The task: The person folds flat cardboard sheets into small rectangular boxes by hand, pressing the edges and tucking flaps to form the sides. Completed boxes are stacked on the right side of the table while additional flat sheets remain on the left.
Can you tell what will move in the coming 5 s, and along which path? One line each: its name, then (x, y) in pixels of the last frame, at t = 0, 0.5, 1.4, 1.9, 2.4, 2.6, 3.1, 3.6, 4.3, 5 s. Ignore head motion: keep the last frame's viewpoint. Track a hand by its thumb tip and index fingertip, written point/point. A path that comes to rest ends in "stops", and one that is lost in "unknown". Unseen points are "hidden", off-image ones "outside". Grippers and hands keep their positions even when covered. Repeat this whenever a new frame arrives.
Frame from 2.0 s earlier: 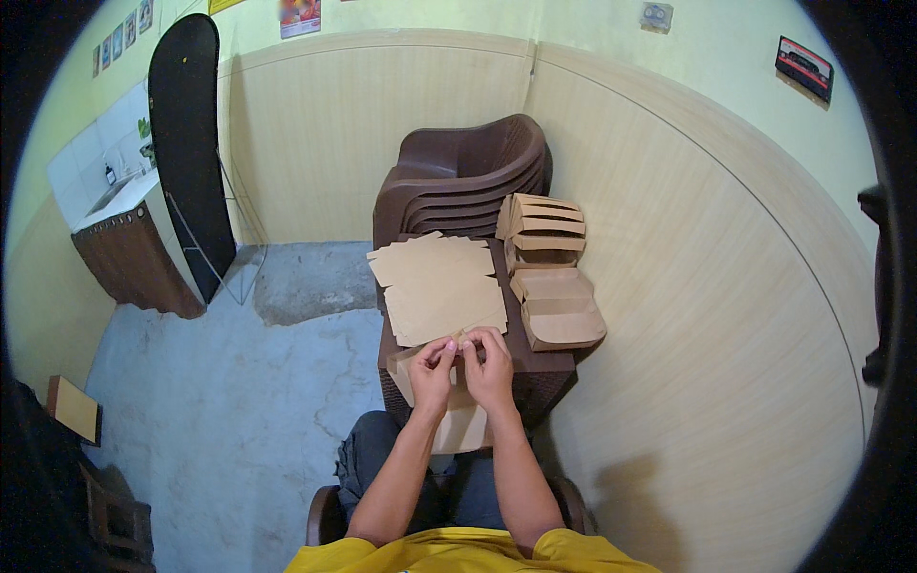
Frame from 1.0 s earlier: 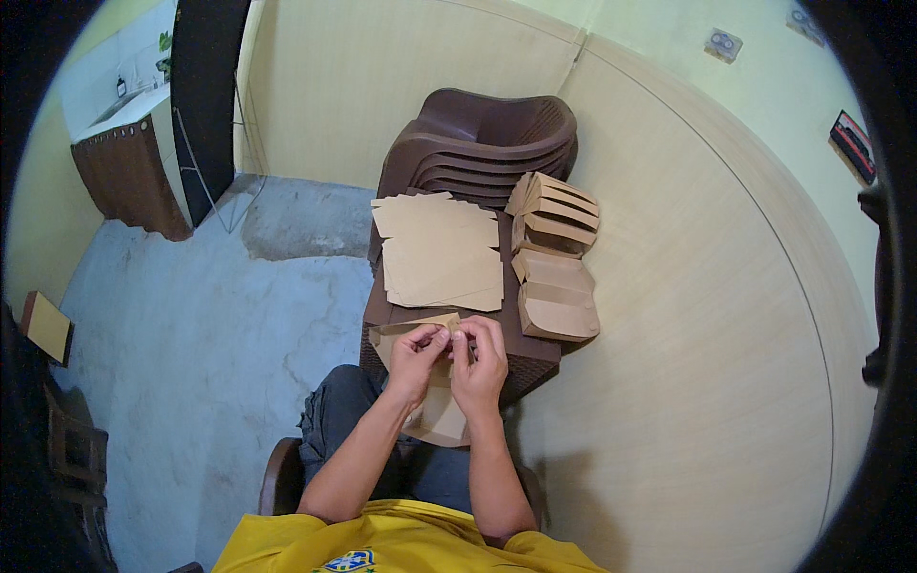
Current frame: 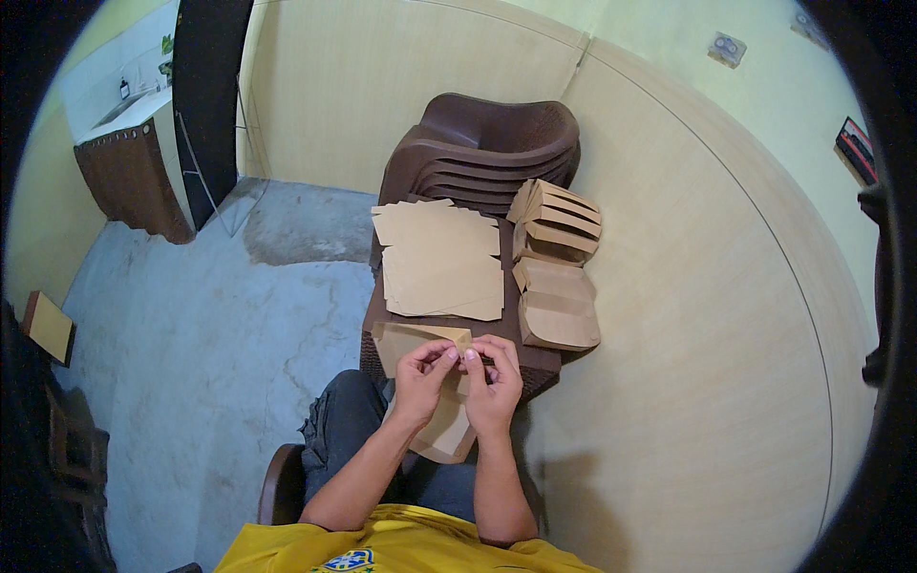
brown cardboard clamshell box: (443, 393) (441, 395) (444, 392) (449, 387) (447, 384) (446, 397) (451, 372) (459, 348) (473, 325) (424, 300)
left hand: (455, 352)/(456, 347) (452, 356)/(450, 356) (450, 356)/(449, 353) (458, 355)/(459, 347) (457, 353)/(459, 350) (459, 357)/(462, 354) (466, 367)/(472, 356) (465, 351)/(465, 352) (451, 402)/(469, 396) (464, 338)/(466, 331)
right hand: (467, 353)/(469, 347) (462, 360)/(466, 352) (458, 368)/(463, 360) (470, 360)/(472, 352) (460, 366)/(471, 355) (463, 369)/(475, 359) (478, 361)/(488, 361) (461, 368)/(486, 334) (529, 333)/(554, 307) (462, 361)/(472, 332)

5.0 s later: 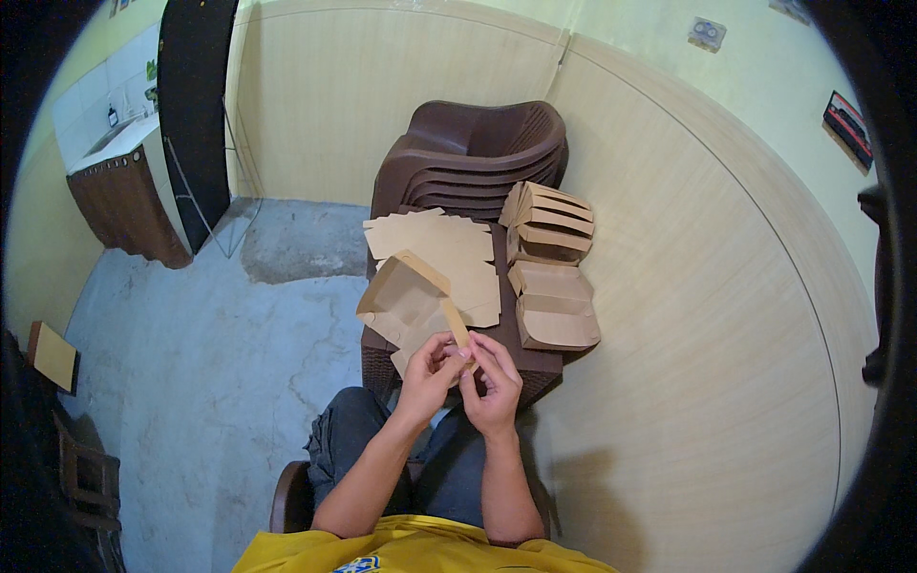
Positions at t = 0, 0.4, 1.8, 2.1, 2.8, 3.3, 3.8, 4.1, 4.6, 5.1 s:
brown cardboard clamshell box: (418, 312) (414, 321) (412, 317) (410, 318) (404, 321) (397, 326) (390, 331) (392, 323) (388, 332) (381, 355)
left hand: (460, 347)/(463, 340) (453, 344)/(457, 342) (460, 366)/(457, 356) (459, 365)/(457, 356) (458, 366)/(459, 357) (453, 370)/(455, 358) (450, 371)/(450, 355) (451, 368)/(447, 350) (448, 369)/(430, 361) (450, 370)/(433, 362)

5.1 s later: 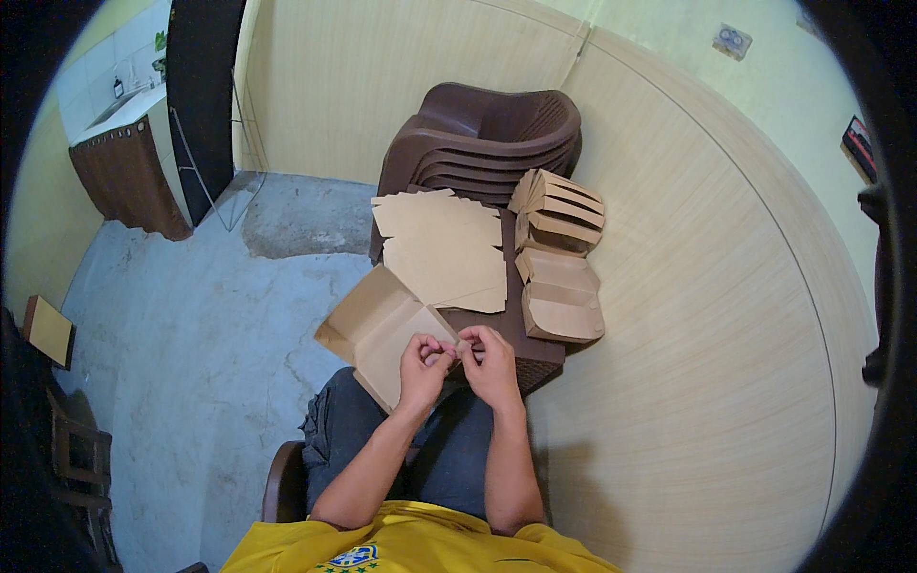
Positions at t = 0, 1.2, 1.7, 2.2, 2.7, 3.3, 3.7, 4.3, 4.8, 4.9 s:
brown cardboard clamshell box: (384, 335) (391, 326) (429, 291) (431, 285) (432, 288) (430, 286) (433, 285) (429, 287) (415, 291) (414, 293)

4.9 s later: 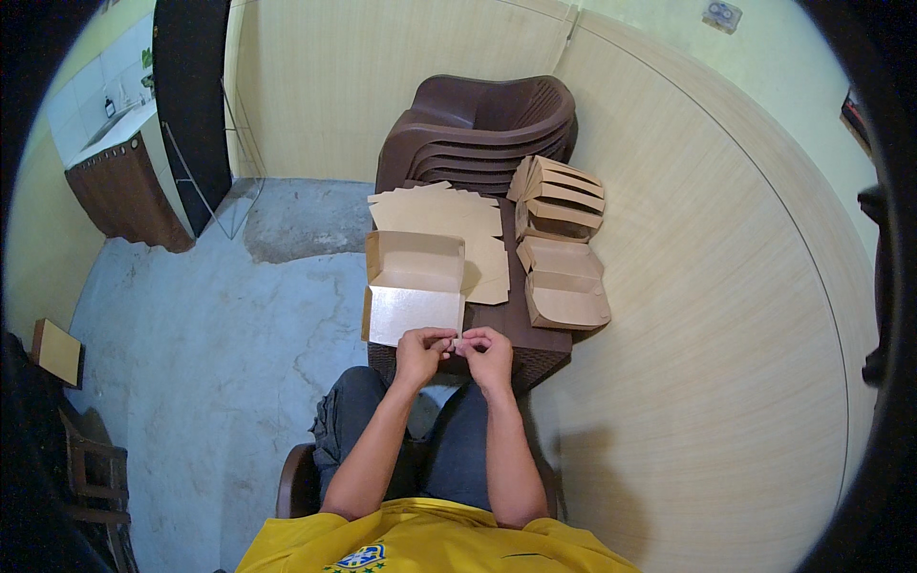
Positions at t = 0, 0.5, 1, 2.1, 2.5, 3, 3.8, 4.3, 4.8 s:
brown cardboard clamshell box: (415, 289) (427, 284) (437, 280) (437, 282) (436, 282) (433, 283) (439, 273) (453, 303) (471, 281)
left hand: (452, 341)/(453, 333) (475, 324)/(475, 317) (478, 320)/(482, 311) (477, 327)/(460, 313) (473, 326)/(460, 317) (473, 322)/(461, 318) (457, 298)/(452, 292) (410, 281)/(405, 264) (421, 289)/(416, 265)
right hand: (460, 344)/(463, 337) (478, 328)/(483, 317) (481, 322)/(492, 317) (481, 327)/(490, 327) (482, 325)/(489, 325) (482, 325)/(490, 324) (494, 317)/(498, 322) (529, 288)/(528, 284) (556, 271)/(581, 256)

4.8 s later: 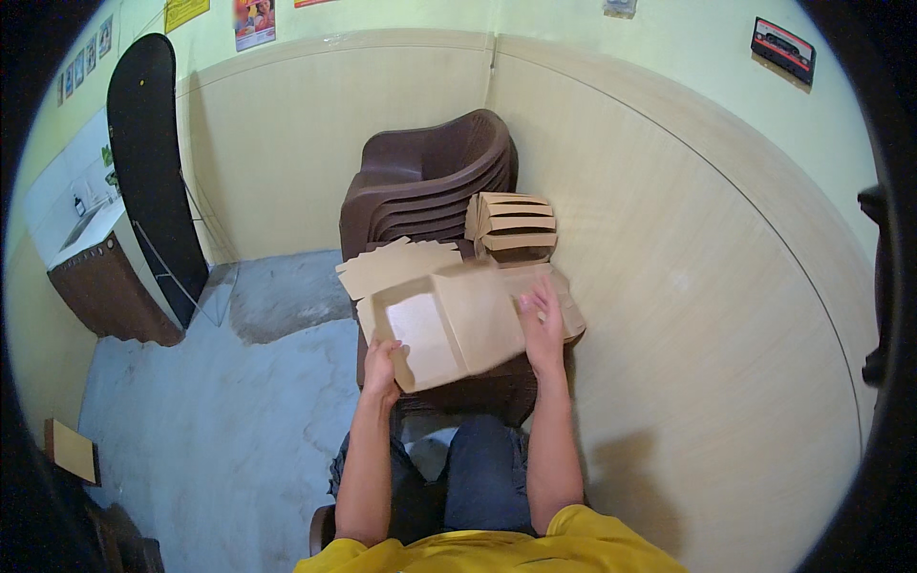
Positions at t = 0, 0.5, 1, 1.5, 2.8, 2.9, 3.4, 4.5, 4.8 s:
brown cardboard clamshell box: (444, 325) (537, 274) (538, 295) (533, 302) stops
left hand: (400, 343)/(391, 322) (488, 310)/(459, 289) (520, 342)/(516, 321) (520, 355)/(514, 345) (415, 368)/(405, 348) (417, 357)/(406, 348) (410, 330)/(412, 321) (421, 339)/(417, 322) (418, 337)/(418, 323)
right hand: (518, 297)/(541, 277) (573, 317)/(584, 291) (579, 316)/(583, 304) (539, 335)/(542, 332) (449, 361)/(442, 350) (452, 354)/(444, 345) (438, 322)/(442, 302) (450, 320)/(454, 311) (443, 327)/(452, 318)

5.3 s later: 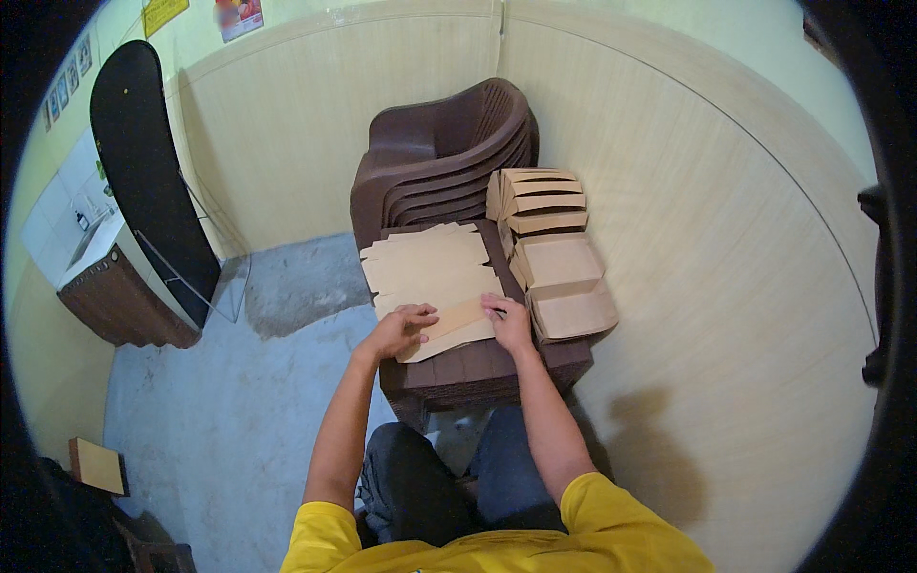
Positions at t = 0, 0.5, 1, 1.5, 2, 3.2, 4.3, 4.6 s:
flat die-cut cardboard sheet: (433, 279) (433, 279) (433, 286) (430, 299) (424, 297) (428, 307) (411, 312) (410, 311)
left hand: (428, 343)/(437, 322) (434, 339)/(433, 312) (438, 352)/(434, 339) (471, 362)/(470, 334) (442, 334)/(429, 315) (441, 325)/(441, 300) (421, 312)/(423, 302) (390, 299)/(383, 292)
right hand: (484, 311)/(482, 303) (477, 309)/(481, 300) (493, 312)/(493, 292) (498, 306)/(506, 285) (495, 304)/(504, 283) (477, 319)/(486, 299) (430, 360)/(410, 329) (422, 329)/(436, 300)

